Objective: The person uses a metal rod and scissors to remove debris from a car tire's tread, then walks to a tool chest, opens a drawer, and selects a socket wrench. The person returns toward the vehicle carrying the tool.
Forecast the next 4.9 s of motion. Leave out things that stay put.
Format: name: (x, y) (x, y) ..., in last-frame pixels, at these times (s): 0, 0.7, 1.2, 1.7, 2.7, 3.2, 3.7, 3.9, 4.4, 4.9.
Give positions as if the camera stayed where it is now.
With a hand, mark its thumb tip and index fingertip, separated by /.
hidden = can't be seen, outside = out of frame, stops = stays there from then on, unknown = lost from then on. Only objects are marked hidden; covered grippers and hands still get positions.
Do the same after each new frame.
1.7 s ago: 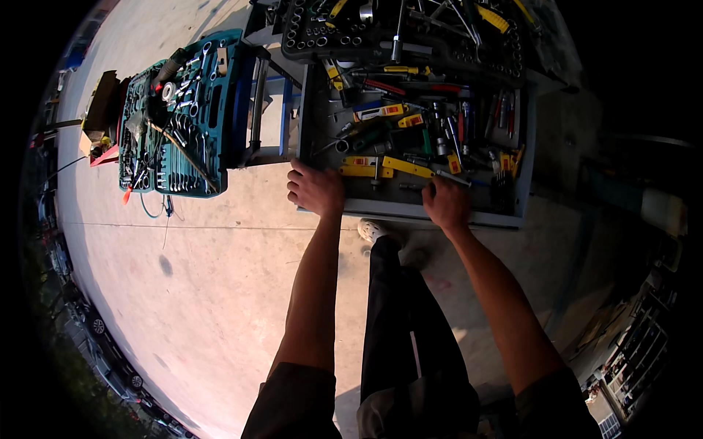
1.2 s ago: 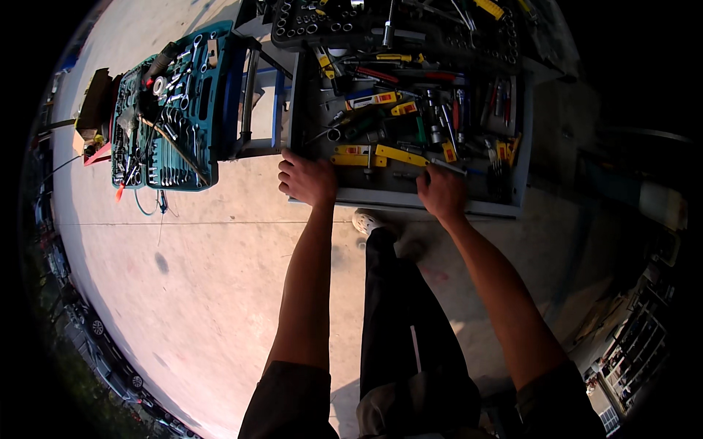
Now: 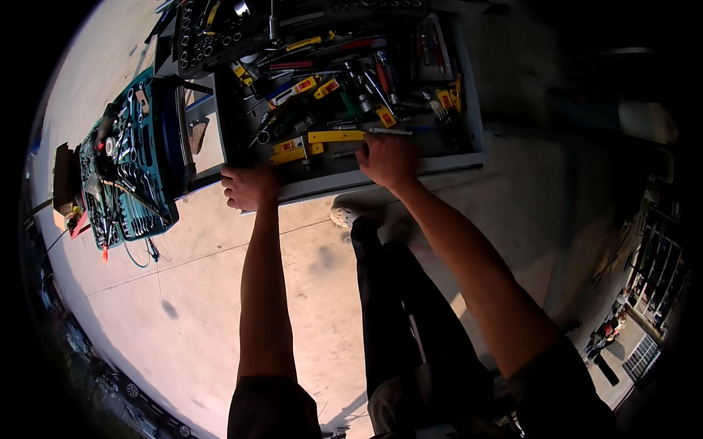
black hex key set holder: (449, 130) (449, 130) (444, 124) (450, 120) (427, 122) (428, 122) (426, 124) (427, 124) (423, 123) (421, 120)
left hand: (255, 166)/(230, 171) (252, 162)/(227, 170) (252, 165)/(227, 171) (252, 163)/(220, 167) (419, 116)/(407, 111) (421, 120)/(404, 110) (421, 122)/(407, 107) (421, 122)/(405, 107) (413, 120)/(398, 108) (408, 116)/(401, 105)
right hand: (364, 148)/(372, 147) (412, 139)/(421, 126) (431, 138)/(459, 119) (457, 119)/(456, 107) (447, 137)/(446, 128) (448, 136)/(447, 134) (451, 133)/(450, 135) (449, 134)/(450, 135) (445, 134)/(447, 136) (446, 132)/(445, 139)

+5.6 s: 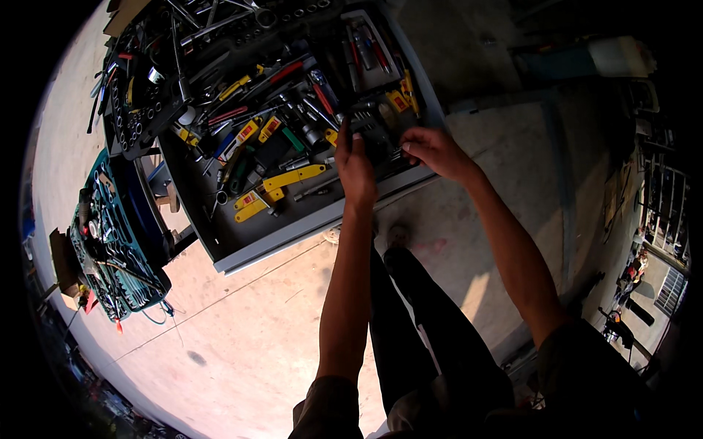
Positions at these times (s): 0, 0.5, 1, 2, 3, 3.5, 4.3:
left hand: (355, 135)/(349, 117) (356, 135)/(345, 121) (362, 134)/(347, 122) (384, 130)/(348, 114) (374, 134)/(357, 113) stops
right hand: (404, 147)/(401, 148) (404, 148)/(400, 149) (405, 142)/(401, 144) (399, 151)/(394, 150) (397, 165)/(386, 160) (394, 166)/(384, 159) (390, 165)/(385, 161)

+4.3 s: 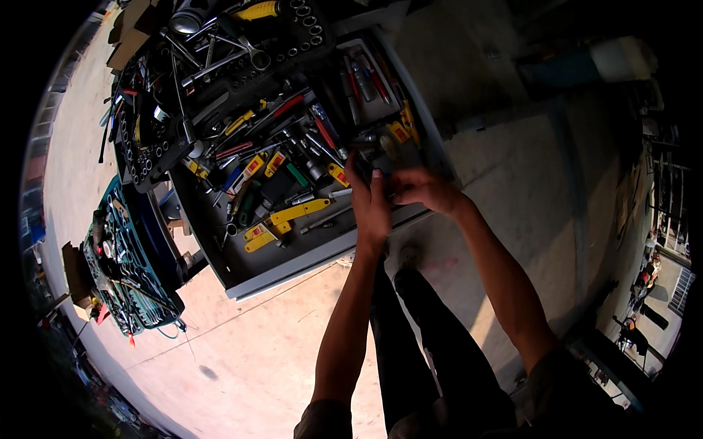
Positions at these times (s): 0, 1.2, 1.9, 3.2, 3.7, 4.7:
grey metal tool drawer: (305, 176) (305, 176) (305, 176) (296, 175) (309, 178) (168, 149)
black hex key set holder: (371, 176) (378, 175) (355, 165) hidden hidden hidden
small dark hex key: hidden (408, 203) (411, 279) hidden hidden hidden
left hand: (372, 169)/(354, 152) (379, 168)/(362, 153) (360, 165)/(351, 154) outside outside (73, 323)/(61, 286)
right hand: (394, 198)/(389, 194) (407, 212)/(408, 207) (413, 283)/(415, 278) (397, 240)/(403, 242) (404, 202)/(406, 207) (153, 250)/(164, 238)

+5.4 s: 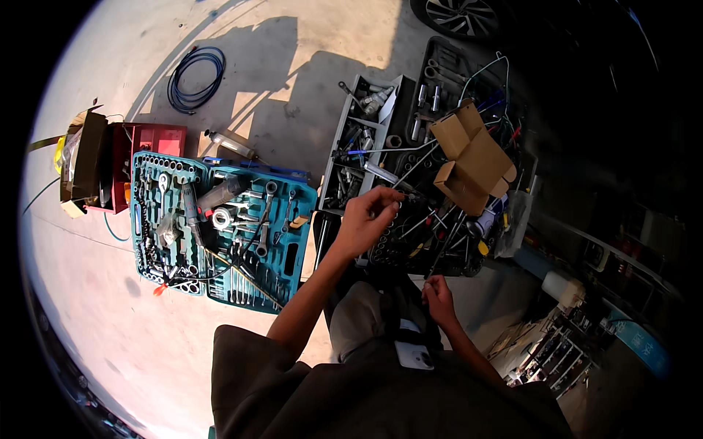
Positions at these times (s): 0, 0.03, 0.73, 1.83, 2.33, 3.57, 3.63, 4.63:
left hand: (393, 207)/(395, 203) (381, 188)/(382, 183) (348, 130)/(351, 133) (386, 219)/(390, 223) (452, 301)/(446, 299) (530, 318)/(528, 317) (533, 331)/(532, 329) (554, 282)/(552, 280)
right hand: (427, 284)/(427, 284) (430, 283)/(430, 283) (428, 286)/(427, 287) (425, 298)/(422, 299) (404, 325)/(400, 325) (462, 347)/(460, 346) (465, 347)/(463, 346) (530, 323)/(528, 323)

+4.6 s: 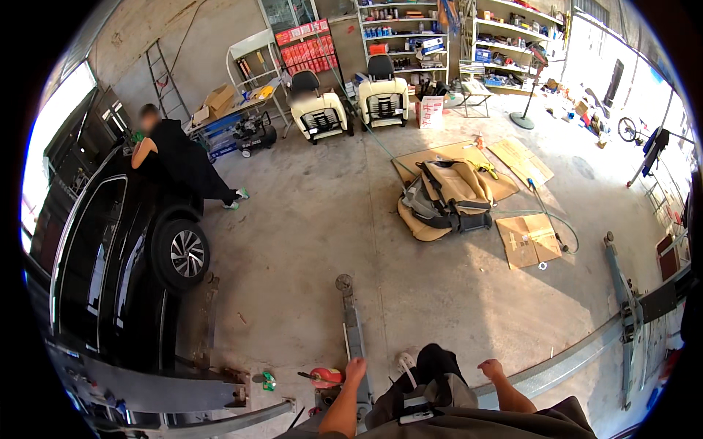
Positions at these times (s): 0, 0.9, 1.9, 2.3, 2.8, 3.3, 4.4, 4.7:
left hand: (362, 361)/(360, 363) (292, 297)/(292, 299) (247, 197)/(246, 200) (247, 132)/(249, 134) (248, 136)/(246, 138) (269, 104)/(269, 107) (271, 105)/(270, 107) (263, 98)/(266, 103)
right hand: (477, 365)/(478, 365) (381, 180)/(383, 184) (305, 130)/(308, 132) (294, 139)/(296, 142) (289, 137)/(289, 140) (290, 126)/(290, 130) (293, 126)/(290, 130) (296, 127)/(295, 131)

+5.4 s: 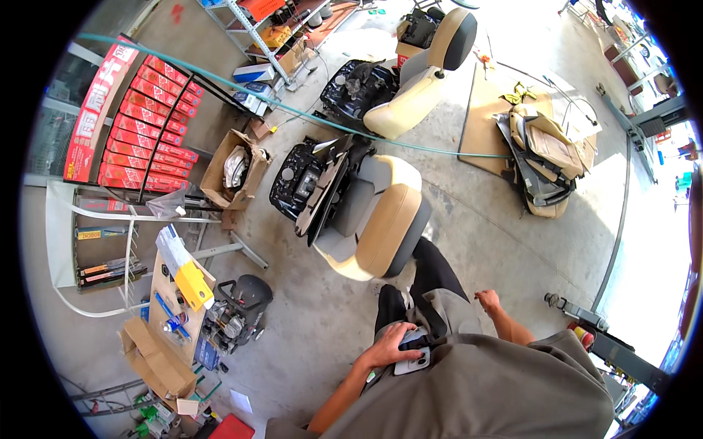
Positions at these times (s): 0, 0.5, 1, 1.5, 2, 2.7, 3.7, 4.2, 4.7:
left hand: (420, 354)/(415, 326) (485, 260)/(469, 244) (492, 147)/(478, 142) (496, 78)/(478, 88) (517, 58)/(511, 76) (527, 62)/(529, 82) (553, 154)/(537, 160) (538, 226)/(522, 235) (438, 350)/(437, 339)
right hand: (475, 292)/(475, 297) (513, 206)/(512, 215) (447, 102)/(461, 110) (409, 33)/(422, 36) (423, 61)/(431, 64) (387, 90)/(389, 93) (484, 108)/(482, 106) (440, 209)/(440, 206) (387, 353)/(385, 346)

